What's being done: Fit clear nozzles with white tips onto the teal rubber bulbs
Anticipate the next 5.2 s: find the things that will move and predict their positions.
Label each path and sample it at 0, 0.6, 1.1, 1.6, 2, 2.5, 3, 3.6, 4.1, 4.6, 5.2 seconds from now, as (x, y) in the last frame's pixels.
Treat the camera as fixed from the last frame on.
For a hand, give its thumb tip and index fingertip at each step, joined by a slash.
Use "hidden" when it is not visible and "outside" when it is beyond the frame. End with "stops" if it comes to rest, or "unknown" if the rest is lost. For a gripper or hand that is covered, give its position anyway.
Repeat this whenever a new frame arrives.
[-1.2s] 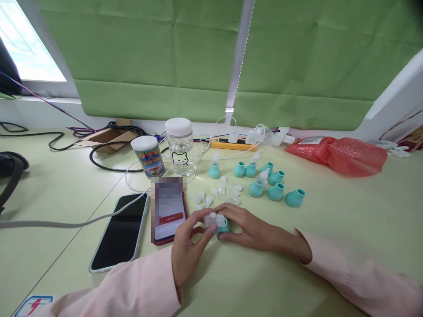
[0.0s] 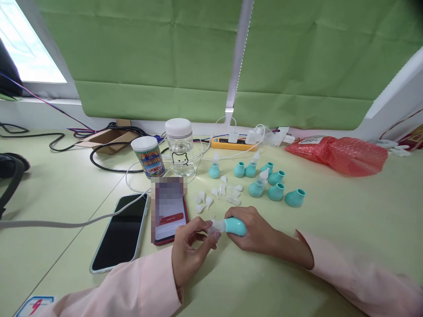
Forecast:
teal rubber bulb: (235, 227) (239, 233) (239, 242) (224, 235) (209, 249) (207, 244) (202, 240) (201, 239) (203, 243) (237, 213) (263, 192)
clear plastic nozzle: (217, 227) (224, 239) (226, 250) (214, 234) (220, 236) (217, 234) (215, 229) (214, 227) (217, 231) (255, 194) (275, 178)
white cone tip: (209, 202) (209, 202) (209, 202) (209, 202) (209, 202) (216, 199) (224, 221) (221, 222) (223, 227) (264, 185) (281, 172)
left hand: (219, 232)/(211, 237) (226, 246)/(222, 252) (226, 258)/(232, 265) (217, 241)/(216, 234) (222, 242)/(225, 240) (222, 236)/(220, 231) (220, 233)/(221, 230) (219, 232)/(219, 227) (221, 238)/(220, 232) (214, 234)/(219, 219) (219, 240)/(227, 238)
right hand: (232, 228)/(226, 227) (237, 252)/(236, 245) (240, 270)/(237, 255) (228, 261)/(212, 227) (216, 207)/(206, 198) (219, 203)/(212, 199) (229, 230)/(221, 217) (225, 230)/(225, 223) (227, 234)/(227, 229) (263, 181)/(263, 181) unknown

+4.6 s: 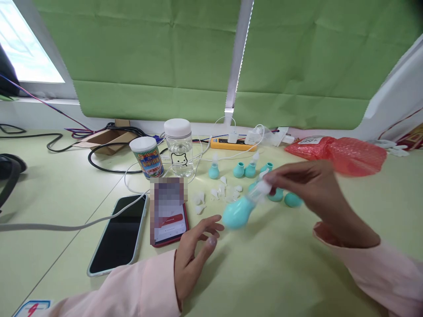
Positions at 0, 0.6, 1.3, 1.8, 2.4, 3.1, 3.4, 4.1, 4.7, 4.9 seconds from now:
teal rubber bulb: (237, 214) (262, 194) (287, 174) stops
clear plastic nozzle: (255, 195) (275, 179) (293, 166) stops
clear plastic nozzle: (233, 201) (233, 201) (233, 201) (220, 222) (223, 237) (220, 234) (217, 230) stops
white cone tip: (264, 186) (282, 172) (297, 161) stops
left hand: (213, 236)/(219, 220) (219, 242)/(227, 239) (218, 243)/(227, 242) (220, 232)/(219, 213) (224, 237)/(221, 236) (225, 237)/(220, 230) (224, 235)/(214, 231) (220, 230)/(207, 231) stops

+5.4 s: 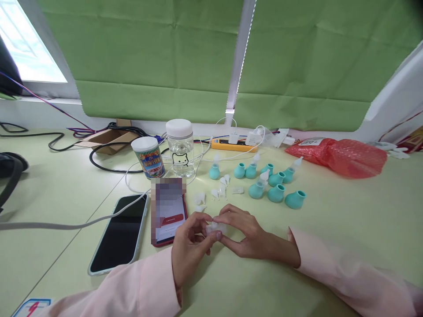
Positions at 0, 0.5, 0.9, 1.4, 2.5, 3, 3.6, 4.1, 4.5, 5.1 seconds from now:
teal rubber bulb: (276, 194) (276, 194) (276, 194) (276, 194) (277, 209) (232, 242) (240, 222) (237, 224) (234, 228) (236, 234)
clear plastic nozzle: (215, 229) (219, 234) (220, 233) (218, 231) (215, 225) (214, 223) (219, 227) (221, 231) (218, 230) (221, 239)
clear plastic nozzle: (238, 190) (238, 190) (234, 197) (229, 204) (236, 202) stops
left hand: (221, 231)/(214, 225) (224, 236)/(222, 228) (221, 234)/(222, 228) (221, 235)/(219, 222) (218, 229)/(217, 220) (215, 227)/(216, 221) (218, 235)/(217, 223) (221, 237)/(223, 227) (220, 235)/(219, 228) (224, 245)/(229, 235)
right hand: (218, 236)/(212, 223) (230, 229)/(218, 208) (239, 196)/(229, 189) (227, 208)/(221, 198) (282, 210)/(277, 201) (238, 252)/(234, 238) (240, 224)/(234, 221) (241, 217)/(236, 221) (234, 226)/(230, 226) (231, 251)/(231, 246)

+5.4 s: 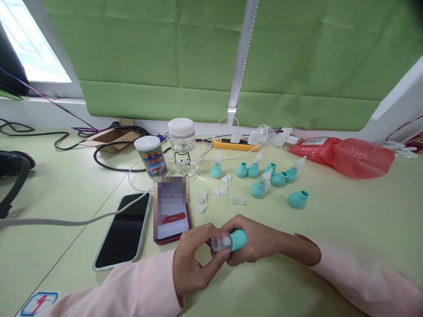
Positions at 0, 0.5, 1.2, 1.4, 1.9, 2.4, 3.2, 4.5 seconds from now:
teal rubber bulb: (237, 240) (210, 248) (210, 256) (209, 253) (209, 252) (209, 247) (205, 242) (208, 242)
clear plastic nozzle: (221, 243) (213, 230) (220, 245) (219, 240) (219, 237) (217, 233) (216, 227) (219, 233)
white cone tip: (202, 209) (202, 209) (202, 209) (202, 209) (202, 209) (202, 209) (202, 209) (228, 225)
left hand: (227, 250)/(231, 241) (214, 232)/(222, 224) (230, 256)/(227, 250) (230, 250)/(228, 245) (230, 244)/(227, 241) (229, 243)/(218, 231) (223, 232)/(224, 231) (228, 237)/(230, 242)
right hand: (230, 267)/(224, 255) (228, 207)/(222, 191) (225, 205)/(217, 191) (225, 205)/(217, 191) (228, 200)/(221, 190) (211, 198)/(202, 188) (218, 197)/(219, 200) (231, 232)/(227, 224)

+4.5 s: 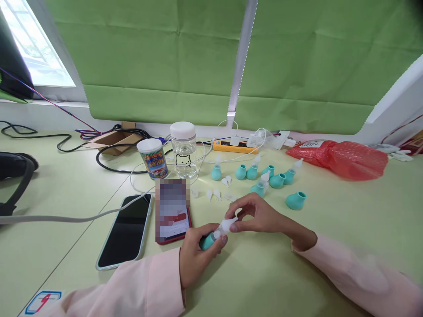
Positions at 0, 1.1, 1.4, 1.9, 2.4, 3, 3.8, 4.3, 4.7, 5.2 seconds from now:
teal rubber bulb: (208, 241) (211, 250) (211, 250) (209, 246) (207, 179) (207, 183) stops
clear plastic nozzle: (219, 232) (223, 242) (222, 242) (221, 237) (208, 171) (208, 174) stops
clear plastic nozzle: (229, 196) (229, 196) (229, 196) (229, 196) (229, 196) (225, 211) (219, 231) (222, 231) (219, 227) (219, 227)
white cone tip: (228, 225) (230, 237) (229, 237) (227, 231) (209, 165) stops
left hand: (228, 236)/(230, 241) (231, 244)/(236, 248) (231, 243)/(235, 249) (232, 241)/(237, 244) (218, 234)/(222, 218) (221, 240)/(228, 232) (225, 231)/(222, 225) (226, 237)/(223, 229) (226, 231)/(224, 222) (226, 232)/(225, 223)
right hand: (231, 231)/(227, 224) (238, 242)/(230, 241) (238, 241)/(229, 238) (231, 240)/(225, 235) (209, 162)/(212, 170) (218, 183)/(218, 179) (219, 228)/(219, 225) (229, 200)/(226, 198) (225, 219)/(222, 221) (227, 225)/(223, 225)

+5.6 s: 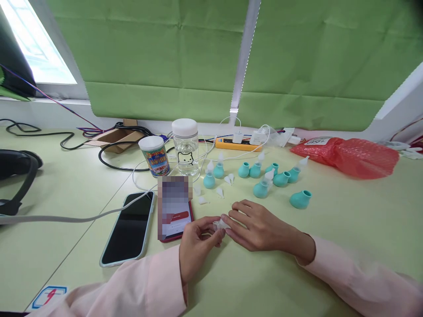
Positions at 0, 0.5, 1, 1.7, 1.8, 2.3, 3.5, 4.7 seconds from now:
teal rubber bulb: (300, 199) (300, 199) (300, 199) (300, 199) (300, 199) (300, 199) hidden (248, 232)
left hand: (227, 230)/(226, 222) (228, 229)/(227, 224) (227, 229)/(226, 224) (228, 231)/(228, 224) (228, 231)/(228, 226) (229, 234)/(229, 227) (229, 228)/(227, 225) (232, 237)/(233, 241)

